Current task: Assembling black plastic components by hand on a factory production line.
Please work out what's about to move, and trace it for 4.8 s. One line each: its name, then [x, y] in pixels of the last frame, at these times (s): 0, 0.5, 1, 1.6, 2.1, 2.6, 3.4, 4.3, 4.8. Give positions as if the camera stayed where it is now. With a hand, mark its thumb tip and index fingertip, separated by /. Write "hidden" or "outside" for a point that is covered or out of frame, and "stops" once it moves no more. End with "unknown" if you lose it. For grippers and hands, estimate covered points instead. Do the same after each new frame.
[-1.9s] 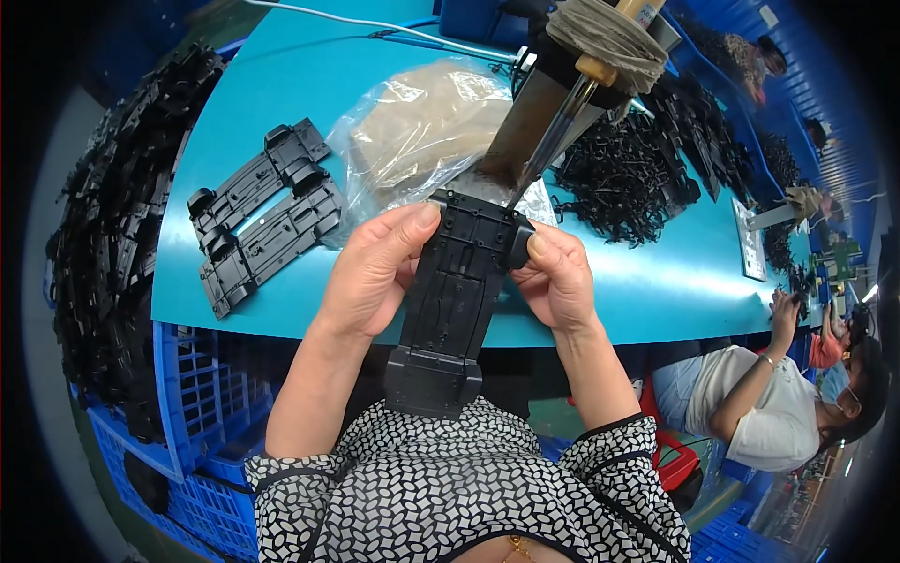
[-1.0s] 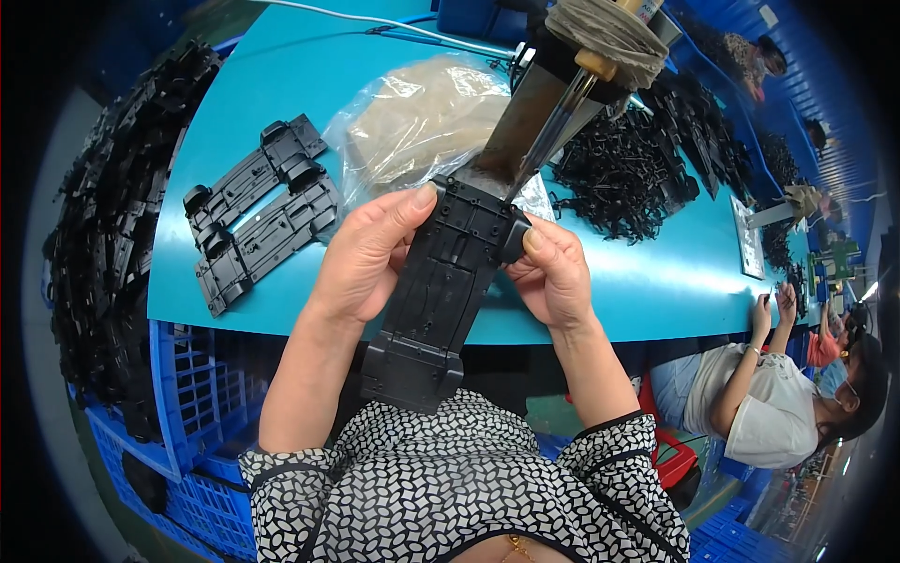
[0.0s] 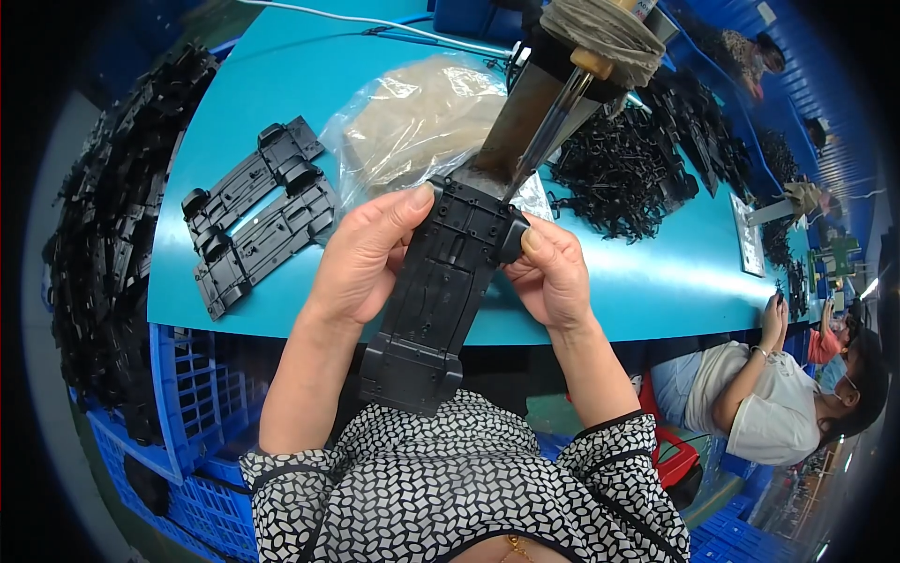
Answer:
black plastic toy car chassis: [439, 294] [492, 300] [501, 290] [501, 288] [499, 286] [500, 286] [447, 269] [448, 263] [451, 262]
right hand: [530, 234]/[494, 218] [559, 216]/[533, 223] [584, 214]/[554, 212] [587, 216]/[554, 207] [585, 215]/[553, 206] [587, 215]/[555, 206] [544, 203]/[512, 200] [549, 204]/[514, 191] [552, 201]/[515, 183]

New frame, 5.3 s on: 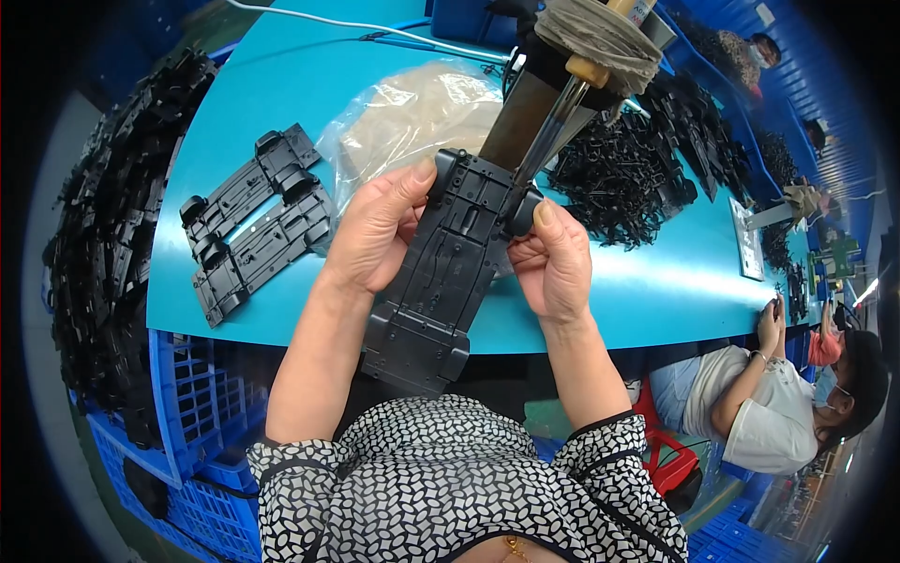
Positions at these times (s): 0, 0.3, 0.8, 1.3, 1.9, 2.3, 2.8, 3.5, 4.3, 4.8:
black plastic toy car chassis: [446, 270] [446, 271] [447, 268] [559, 372] [550, 490] hidden hidden hidden hidden hidden
black plastic toy car chassis: [249, 183] [249, 183] [249, 183] [249, 183] [249, 183] [237, 189] [173, 197] [412, 368] [338, 369] [366, 353]
small black plastic part: hidden hidden hidden hidden hidden hidden hidden hidden [458, 324] [478, 300]
left hand: [421, 162]/[451, 174] [422, 162]/[453, 176] [419, 160]/[448, 177] [437, 266]/[449, 241] [219, 167]/[221, 127] [213, 177]/[215, 148] [158, 171]/[175, 134] [411, 329]/[420, 290] [363, 339]/[386, 348] [409, 378]/[440, 377]
right hand: [547, 211]/[512, 191] [553, 212]/[512, 192] [550, 209]/[510, 189] [626, 348]/[609, 315] [557, 504]/[564, 500] [550, 463]/[552, 456] [633, 241]/[641, 229] [659, 246]/[662, 230] [466, 340]/[456, 325] [488, 318]/[474, 304]

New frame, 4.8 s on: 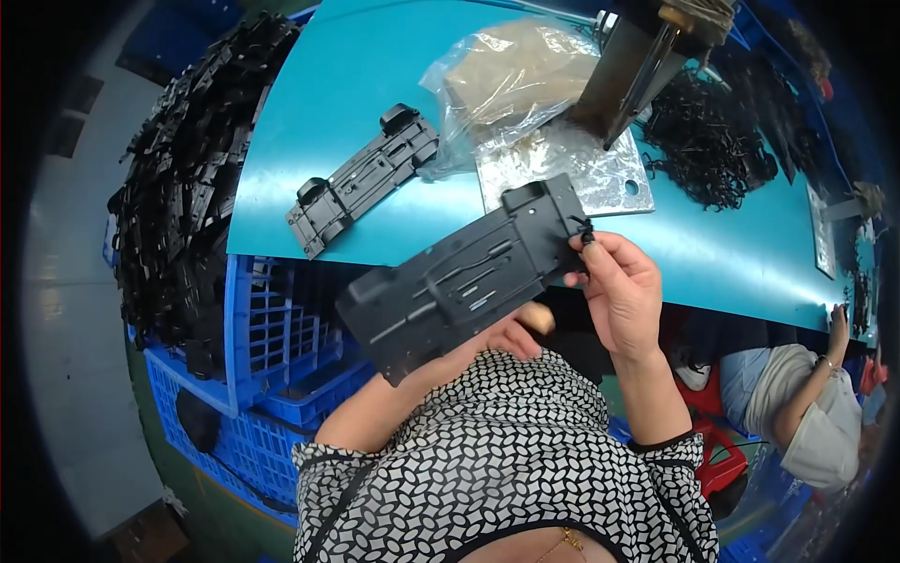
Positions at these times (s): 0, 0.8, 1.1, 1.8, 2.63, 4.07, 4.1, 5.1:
black plastic toy car chassis: [464, 281] [546, 324] [553, 327] [559, 325] [561, 326] [545, 335] [544, 336] [538, 327]
small black plastic part: [585, 232] [577, 264] [586, 264] [595, 261] [597, 262] [577, 293] [576, 292] [571, 282]
left hand: [509, 306]/[535, 315] [565, 316]/[573, 261] [579, 316]/[590, 263] [587, 314]/[597, 264] [593, 298]/[605, 263] [571, 320]/[578, 267] [572, 321]/[579, 267] [553, 274]/[568, 274]
right hand: [594, 251]/[580, 237] [593, 284]/[597, 258] [598, 283]/[602, 259] [605, 282]/[608, 253] [604, 278]/[612, 257] [587, 304]/[591, 293] [587, 304]/[592, 294] [593, 299]/[590, 276]

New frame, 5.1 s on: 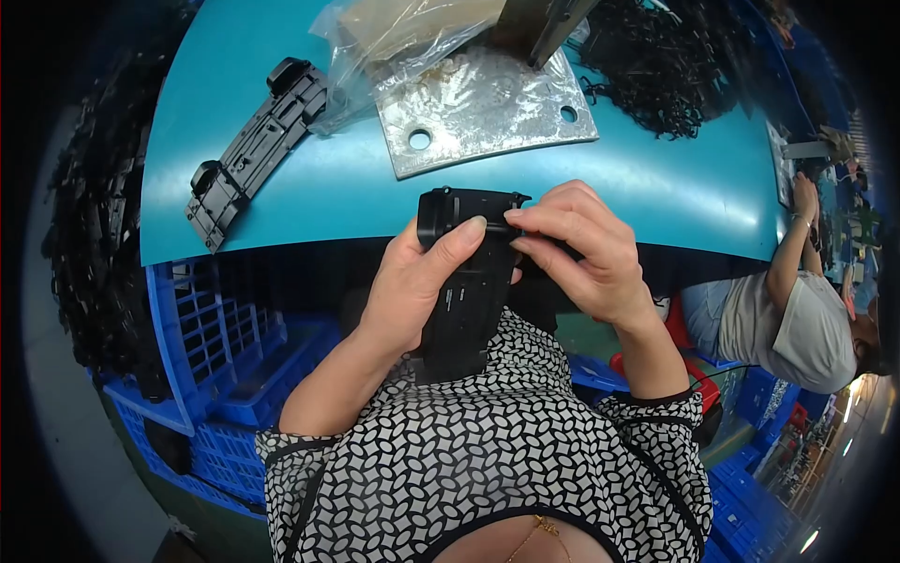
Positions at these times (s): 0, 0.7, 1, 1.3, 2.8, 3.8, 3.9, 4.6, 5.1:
black plastic toy car chassis: [467, 284] [463, 287] [460, 292] [462, 294] [520, 244] [522, 199] [522, 198] [518, 198] [515, 210]
left hand: [473, 222]/[495, 218] [474, 220]/[499, 221] [477, 235]/[499, 228] [478, 244]/[499, 228] [470, 134]/[493, 152] [473, 98]/[498, 99] [472, 97]/[494, 98] [464, 91]/[497, 101] [470, 137]/[500, 126]
right hand: [528, 245]/[520, 218] [524, 243]/[514, 216] [521, 249]/[512, 227] [520, 253]/[514, 235] [584, 139]/[524, 144] [583, 116]/[550, 113] [580, 112]/[548, 110] [579, 119]/[548, 119] [565, 177]/[551, 144]

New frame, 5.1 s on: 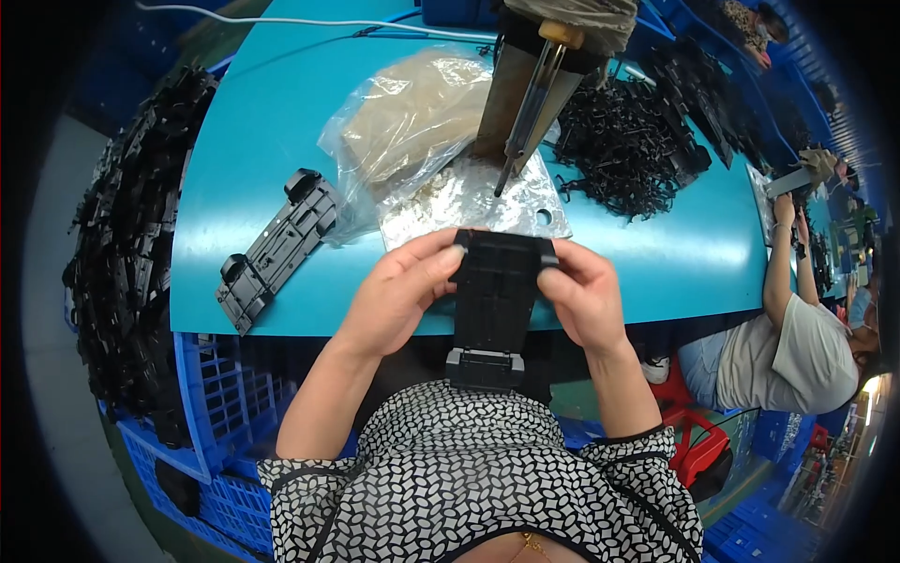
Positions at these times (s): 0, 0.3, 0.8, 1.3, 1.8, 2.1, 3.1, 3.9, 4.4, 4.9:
black plastic toy car chassis: [495, 307] [485, 358] [438, 350] [390, 358] [438, 379] [445, 381] [451, 387] [446, 383] [441, 383] [443, 392]
left hand: [454, 250]/[482, 232] [448, 310]/[477, 299] [369, 310]/[389, 266] [376, 354]/[376, 256] [401, 353]/[425, 280] [417, 361]/[436, 284] [413, 369]/[436, 283] [443, 390]/[446, 286] [400, 321]/[445, 279] [400, 331]/[448, 286]
right hand: [538, 275]/[528, 243] [528, 344]/[520, 304] [433, 386]/[448, 332] [398, 397]/[385, 359] [456, 334]/[455, 318] [455, 333]/[452, 319] [464, 351]/[449, 326] [463, 348]/[451, 329] [462, 328]/[443, 309] [462, 338]/[446, 318]

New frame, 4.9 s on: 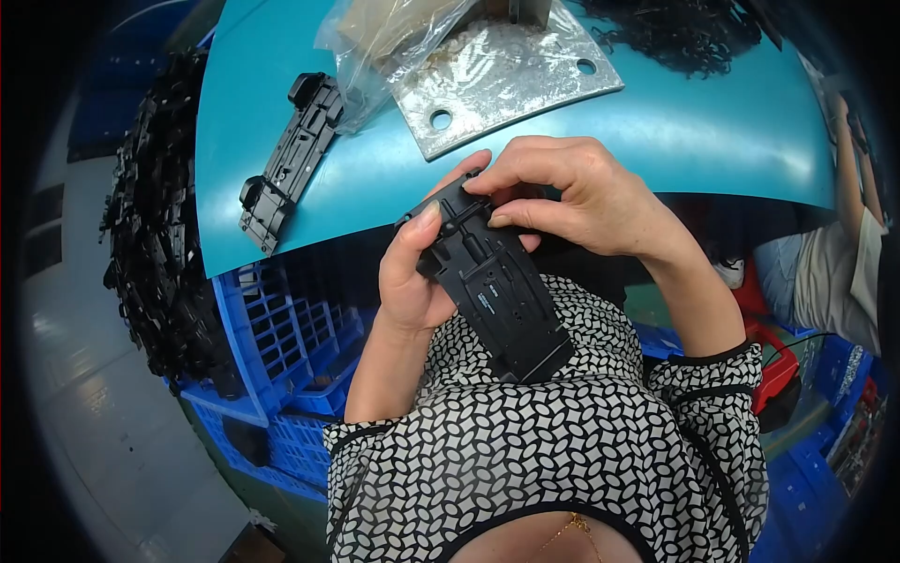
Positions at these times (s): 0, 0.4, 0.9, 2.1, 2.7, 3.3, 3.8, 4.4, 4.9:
black plastic toy car chassis: [492, 281] [496, 288] [467, 279] [547, 211] [534, 169] [539, 149] [550, 145] stops
left hand: [428, 208]/[485, 158] [437, 215]/[499, 165] [390, 217]/[473, 150] [502, 115]/[531, 118] [472, 78]/[505, 83] [474, 58]/[511, 64] [485, 51]/[521, 56] stops
right hand: [509, 212]/[485, 190] [509, 218]/[488, 189] [504, 227]/[478, 189] [606, 105]/[554, 96] [580, 77]/[556, 82] [602, 79]/[574, 65] [624, 78]/[589, 58] stops

